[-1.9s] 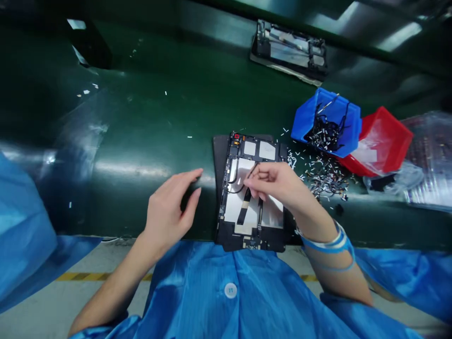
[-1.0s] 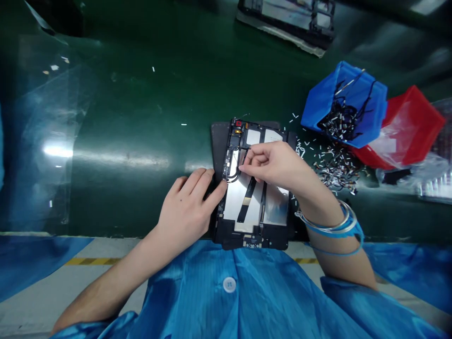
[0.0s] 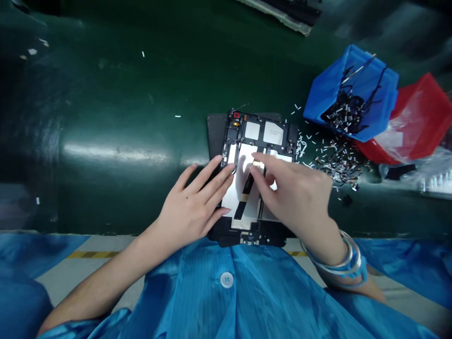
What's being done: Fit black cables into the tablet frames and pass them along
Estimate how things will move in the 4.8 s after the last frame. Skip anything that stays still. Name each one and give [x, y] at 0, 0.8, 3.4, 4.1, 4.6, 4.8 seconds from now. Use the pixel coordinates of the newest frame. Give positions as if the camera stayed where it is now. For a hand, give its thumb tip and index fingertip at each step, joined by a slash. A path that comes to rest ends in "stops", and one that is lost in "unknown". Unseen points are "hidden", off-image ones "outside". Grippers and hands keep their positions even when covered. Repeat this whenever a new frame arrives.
open black tablet frame: hidden hidden [221, 133] [245, 166] stops
thin black cable: hidden hidden hidden [368, 91] outside [408, 81]
left hand: [230, 205]/[236, 176] [214, 219]/[213, 187] [235, 200]/[219, 183] [291, 267]/[295, 260] [287, 163]/[286, 156] [322, 142]/[328, 108]
right hand: [251, 168]/[248, 159] [285, 195]/[292, 177] unknown

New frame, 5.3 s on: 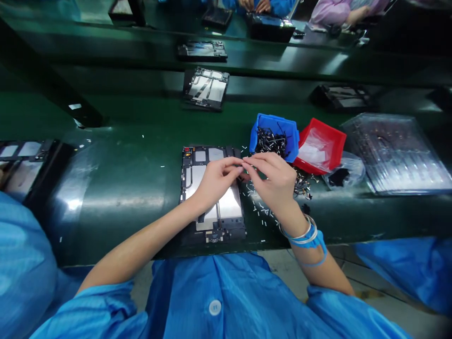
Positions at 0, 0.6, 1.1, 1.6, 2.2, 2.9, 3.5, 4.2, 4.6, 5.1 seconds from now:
thin black cable: [244, 166] [262, 174] [264, 177] [244, 190] [198, 198] [186, 186] [188, 182] [191, 178] stops
left hand: [244, 167]/[250, 166] [263, 177]/[270, 177] [259, 185]/[265, 175] [243, 193]/[252, 181] [166, 202]/[174, 185] [163, 208]/[181, 194] [183, 209]/[189, 190] [186, 209]/[193, 194] [187, 210]/[194, 193] [166, 207]/[170, 182]
right hand: [248, 161]/[242, 163] [267, 172]/[260, 174] [272, 178]/[264, 177] [271, 182]/[263, 176] [194, 193]/[205, 196] [179, 180]/[193, 183] [182, 175]/[194, 176] [193, 175]/[194, 174] [202, 183]/[193, 179] [218, 179]/[206, 171]

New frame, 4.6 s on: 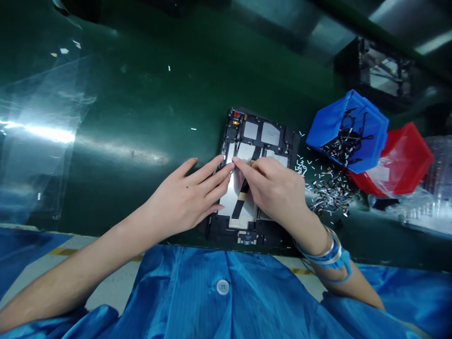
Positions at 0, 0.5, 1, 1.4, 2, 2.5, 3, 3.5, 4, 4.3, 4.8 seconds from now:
open black tablet frame: [254, 179] [254, 179] [253, 185] [264, 180] [289, 18] outside stops
open black tablet frame: [381, 70] [381, 70] [381, 70] [381, 70] [381, 70] [381, 70] [381, 70] [381, 70] [381, 70] [381, 70] [281, 37]
thin black cable: [273, 200] [273, 200] [277, 195] [300, 202] [334, 188] [335, 183] [304, 180] [294, 182] [299, 181] [314, 184] [327, 184]
left hand: [223, 202]/[231, 180] [203, 197]/[216, 164] [224, 230]/[216, 195] [230, 233]/[216, 189] outside/[265, 26] [333, 182]/[317, 178] [303, 191]/[301, 186] [294, 184]/[304, 166] [292, 186]/[301, 164] [309, 142]/[307, 119] [314, 13]/[288, 24]
right hand: [250, 172]/[234, 161] [282, 177]/[267, 159] [287, 199]/[282, 201] [304, 211]/[303, 218] [342, 183]/[339, 178] [340, 181]/[338, 180] [315, 184]/[301, 183] [306, 184]/[293, 184] [321, 182]/[310, 171] [324, 184]/[315, 183] [337, 184]/[334, 178]

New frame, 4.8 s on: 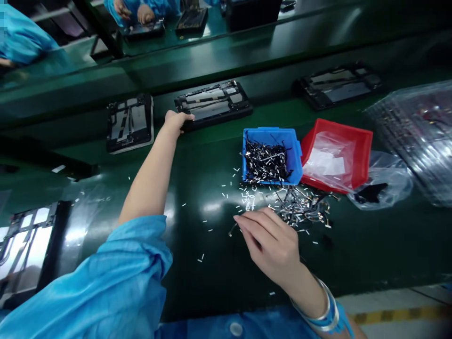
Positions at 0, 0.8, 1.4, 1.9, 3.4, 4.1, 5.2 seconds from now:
open black tablet frame: [213, 103] [177, 238] [218, 241] [218, 241] [218, 241] [218, 241] [201, 249]
thin black cable: [234, 226] [245, 231] [174, 260] [174, 254] [177, 245] [175, 241] [177, 239]
left hand: [195, 110]/[190, 117] [182, 315]/[176, 289] [161, 311]/[166, 302] [173, 289]/[176, 266] [186, 285]/[185, 253] [182, 289]/[186, 255] [177, 308]/[169, 272]
right hand: [245, 221]/[234, 220] [248, 221]/[249, 224] [174, 249]/[177, 243] [171, 240]/[178, 237] [179, 234]/[179, 236] [183, 230]/[178, 224] [233, 249]/[237, 226]

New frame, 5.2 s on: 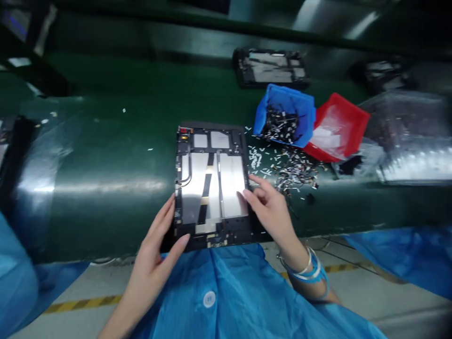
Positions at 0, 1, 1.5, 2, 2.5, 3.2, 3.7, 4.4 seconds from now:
open black tablet frame: [212, 186] [161, 46] [105, 23] stops
thin black cable: hidden hidden [309, 117] [306, 115] [335, 113] [253, 162] [250, 168] [252, 172]
left hand: [185, 231]/[181, 198] [161, 71]/[128, 43] [216, 101]/[218, 88] [237, 134]/[247, 129] [243, 147]/[255, 143] [252, 167]/[260, 171] [250, 172]/[260, 153] [244, 179]/[255, 147]
right hand: [244, 188]/[244, 175] [309, 140]/[300, 143] [313, 110]/[308, 114] [319, 108]/[316, 115] [312, 125]/[314, 131] [258, 160]/[253, 163] [255, 170]/[247, 171] [278, 166]/[266, 154]

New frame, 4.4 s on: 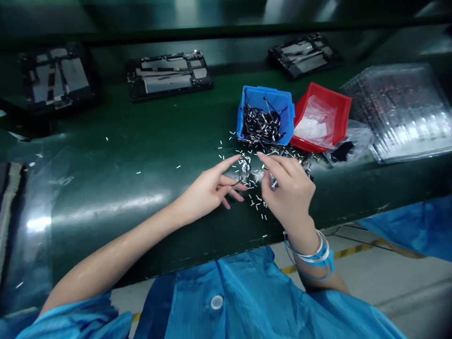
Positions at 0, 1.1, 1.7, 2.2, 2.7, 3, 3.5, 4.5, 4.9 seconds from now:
open black tablet frame: [169, 75] [154, 91] [195, 202] stops
thin black cable: [239, 181] [266, 166] [208, 200] [165, 209] [166, 208] [168, 205] [168, 201] [168, 198] [166, 195]
left hand: [232, 190]/[239, 155] [136, 104]/[130, 100] [208, 323]/[226, 300] [162, 242]/[163, 220] [163, 237]/[165, 220] [175, 242]/[172, 215] [178, 243]/[175, 213] stops
right hand: [263, 172]/[248, 162] [269, 168]/[275, 165] [209, 193]/[210, 188] [163, 205]/[161, 205] [164, 203]/[164, 202] [167, 200]/[169, 201] [171, 197]/[170, 201] [184, 185]/[173, 182] [168, 181]/[164, 183]

